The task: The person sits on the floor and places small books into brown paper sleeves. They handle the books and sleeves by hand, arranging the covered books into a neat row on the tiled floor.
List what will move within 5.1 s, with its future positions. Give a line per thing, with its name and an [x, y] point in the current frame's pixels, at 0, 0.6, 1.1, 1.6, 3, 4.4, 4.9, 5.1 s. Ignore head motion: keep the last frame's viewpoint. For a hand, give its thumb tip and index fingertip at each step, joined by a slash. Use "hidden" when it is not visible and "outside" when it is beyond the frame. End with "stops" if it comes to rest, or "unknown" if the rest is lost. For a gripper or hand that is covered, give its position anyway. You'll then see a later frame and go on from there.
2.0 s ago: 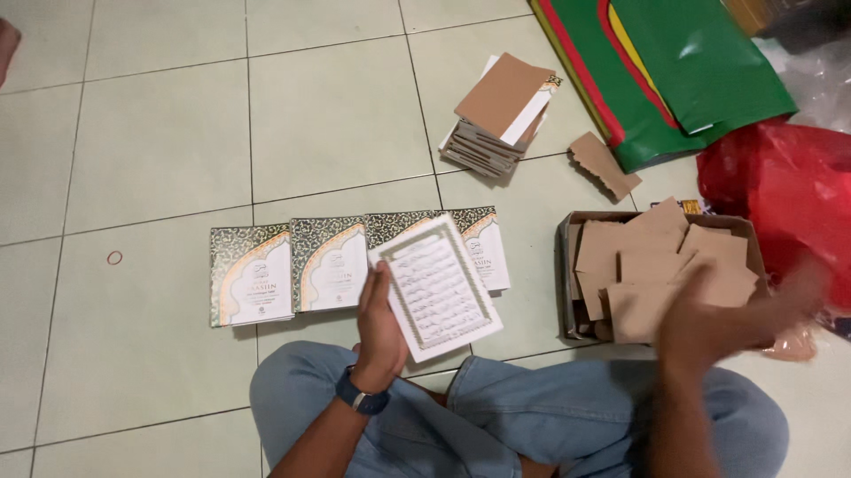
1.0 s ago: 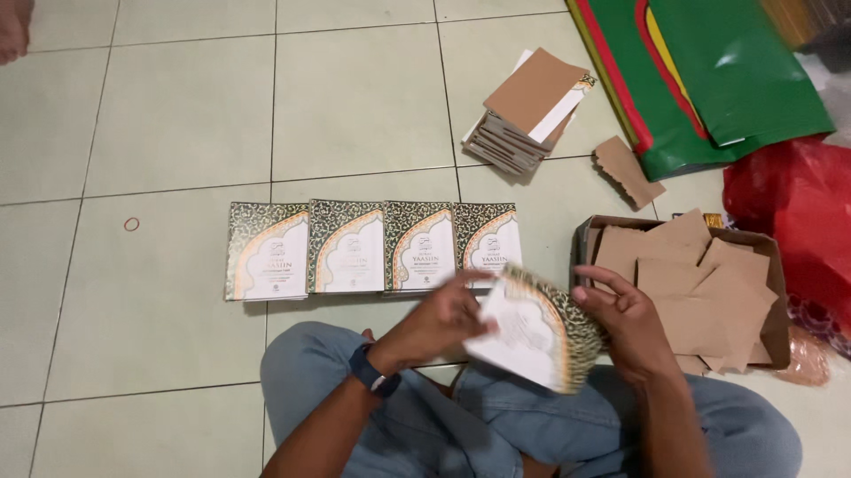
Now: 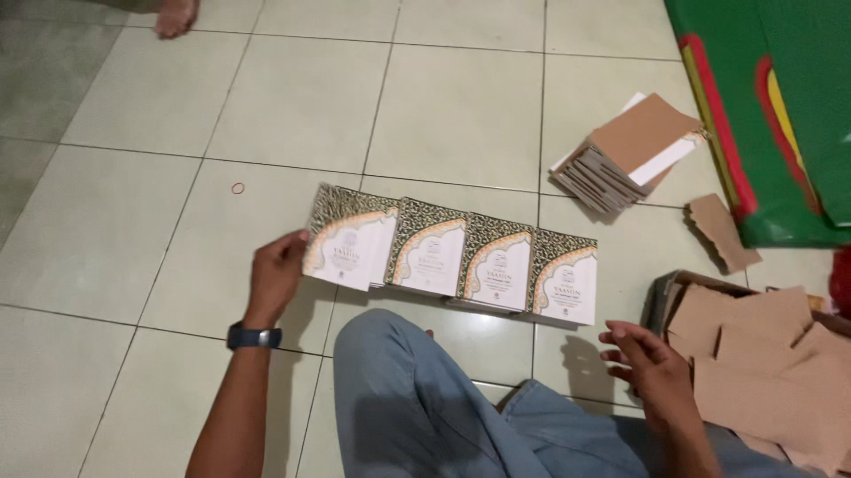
Yaasiin booklet with patterned cover: [646, 138] [646, 138] [646, 138] [649, 135] [599, 334] [581, 362] [603, 356] [616, 343]
brown paper sheet: hidden hidden hidden hidden [777, 370] outside stops
brown paper sheet: hidden hidden hidden hidden hidden hidden [614, 339] [636, 354]
left hand: [305, 236]/[310, 233] [316, 236]/[320, 229] [335, 233]/[320, 228] [492, 233]/[483, 200] [608, 318]/[606, 302] [585, 326]/[600, 337] [610, 328]/[619, 351] [617, 334]/[627, 341]
right hand: [619, 332]/[609, 326] [609, 332]/[599, 326] [596, 258]/[609, 239] [640, 169]/[641, 163] [692, 336]/[689, 374] [638, 366]/[635, 345] [622, 341]/[653, 301] [646, 357]/[643, 371]

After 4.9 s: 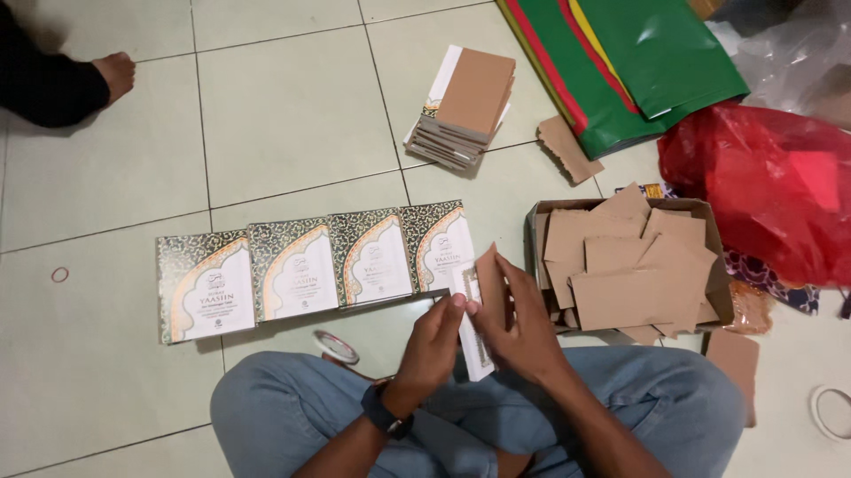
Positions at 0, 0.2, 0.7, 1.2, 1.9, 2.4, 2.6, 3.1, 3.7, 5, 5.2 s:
Yaasiin booklet with patterned cover: [475, 319] [477, 304] [466, 298] [341, 252] [336, 249] [275, 246] [304, 247] [318, 241] [272, 252] [273, 251] [277, 246]
brown paper sheet: [733, 368] [733, 368] [733, 368] [733, 368] [733, 368] [764, 354] [590, 251] hidden hidden hidden hidden
brown paper sheet: [492, 292] [518, 295] [536, 304] [638, 264] [608, 252] [608, 252] hidden hidden hidden hidden hidden
torn brown paper scrap: [569, 149] [569, 149] [569, 149] [569, 149] [569, 149] [569, 149] [569, 149] [554, 137] [609, 220] [600, 241] [600, 241]
thin tape roll: [336, 348] [336, 348] [336, 348] [336, 348] [336, 348] [336, 348] [336, 348] [336, 348] [336, 348] [444, 323] [449, 322]
left hand: [458, 296]/[480, 311] [460, 302]/[479, 302] [457, 289]/[453, 279] [303, 256]/[297, 230] [305, 257]/[296, 228] [237, 262]/[236, 234] [262, 255]/[258, 227] [279, 228]/[295, 213] [233, 252]/[246, 236] [223, 249]/[227, 243] [230, 252]/[224, 239]
right hand: [474, 304]/[496, 252] [510, 305]/[513, 317] [538, 262]/[530, 280] [669, 242]/[659, 249] [779, 348]/[812, 352] [773, 304]/[788, 282] [615, 286]/[624, 258] [546, 164]/[547, 175] [635, 201]/[636, 196] [482, 329]/[476, 308] [466, 320]/[474, 307]

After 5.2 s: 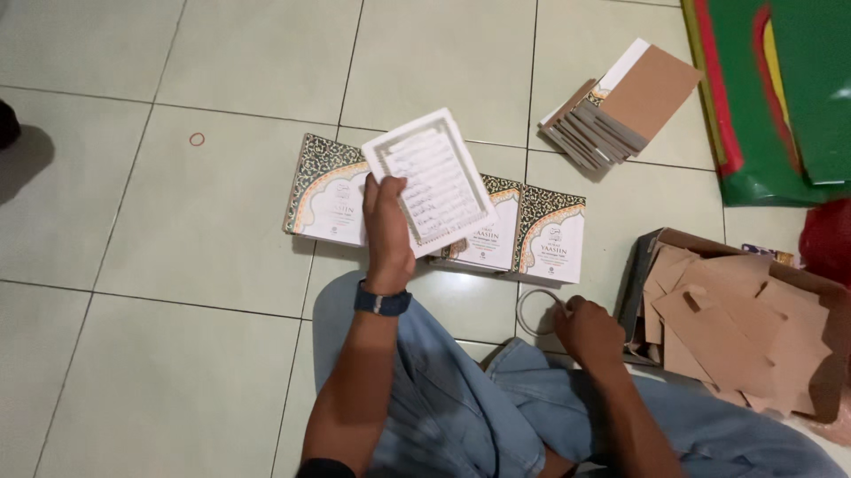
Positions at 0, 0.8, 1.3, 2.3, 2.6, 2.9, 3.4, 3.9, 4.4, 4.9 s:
Yaasiin booklet with patterned cover: [428, 182] [546, 230] [335, 185] [344, 189] [337, 191] stops
Yaasiin booklet with patterned cover: [645, 89] [645, 89] [645, 89] [645, 89] [645, 89] [657, 68] [635, 116] [650, 231] [615, 326] [649, 281]
brown paper sheet: hidden hidden hidden hidden hidden hidden hidden [695, 279] [770, 419] [752, 327]
left hand: [407, 171]/[396, 158] [523, 229]/[517, 198] [300, 166]/[290, 144] [334, 175]/[307, 138] [502, 205]/[489, 180] [521, 203]/[526, 192] [534, 239]/[545, 226] [583, 257]/[554, 196] [654, 318]/[645, 297] [693, 323]/[704, 287]
right hand: [560, 316]/[570, 308] [541, 303]/[538, 271] [538, 304]/[541, 274] [550, 242]/[555, 225] [607, 151]/[635, 120] [608, 110]/[665, 46] [605, 151]/[628, 109] [743, 228]/[723, 246] [688, 331]/[727, 304] [675, 303]/[684, 281]

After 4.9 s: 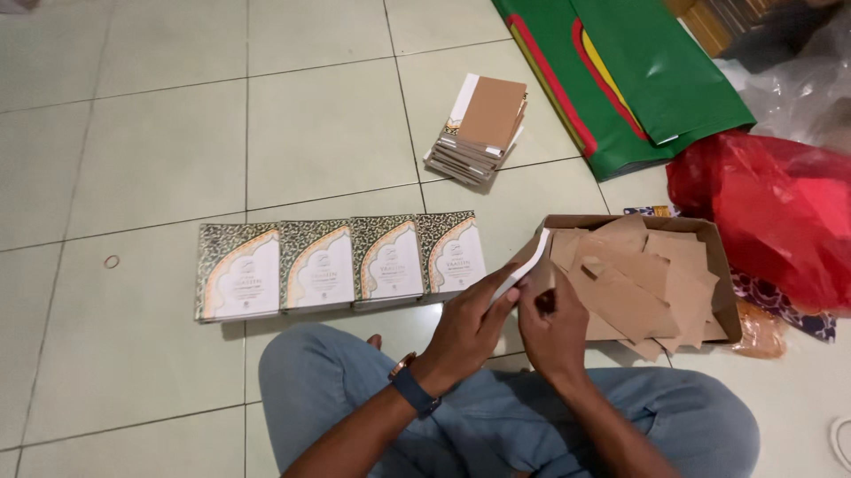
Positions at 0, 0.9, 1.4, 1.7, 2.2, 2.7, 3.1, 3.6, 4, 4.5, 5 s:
Yaasiin booklet with patterned cover: [524, 268] [486, 287] [419, 261] [434, 269] [447, 272] [445, 268] [445, 271] [503, 302] [482, 309] [476, 296] [464, 298]
brown paper sheet: [537, 281] [540, 273] [604, 256] [645, 264] stops
brown paper sheet: hidden hidden hidden hidden hidden hidden hidden [513, 302] [493, 293] [539, 297] [547, 296]
left hand: [514, 293]/[522, 260] [458, 272]/[473, 262] [366, 248]/[364, 239] [385, 252]/[401, 239] [391, 254]/[394, 256] [393, 251]/[400, 250] [387, 251]/[390, 259] [467, 290]/[481, 288] [471, 288]/[480, 311] [451, 270]/[469, 274] [416, 270]/[434, 285]
right hand: [528, 280]/[536, 259] [557, 248]/[551, 250] [649, 253]/[664, 259] [678, 264]/[780, 279] [507, 286]/[497, 306] [509, 287]/[511, 308] [597, 268]/[606, 256] [529, 287]/[530, 281] [478, 302]/[496, 252] [531, 268]/[541, 302] [550, 258]/[545, 265]

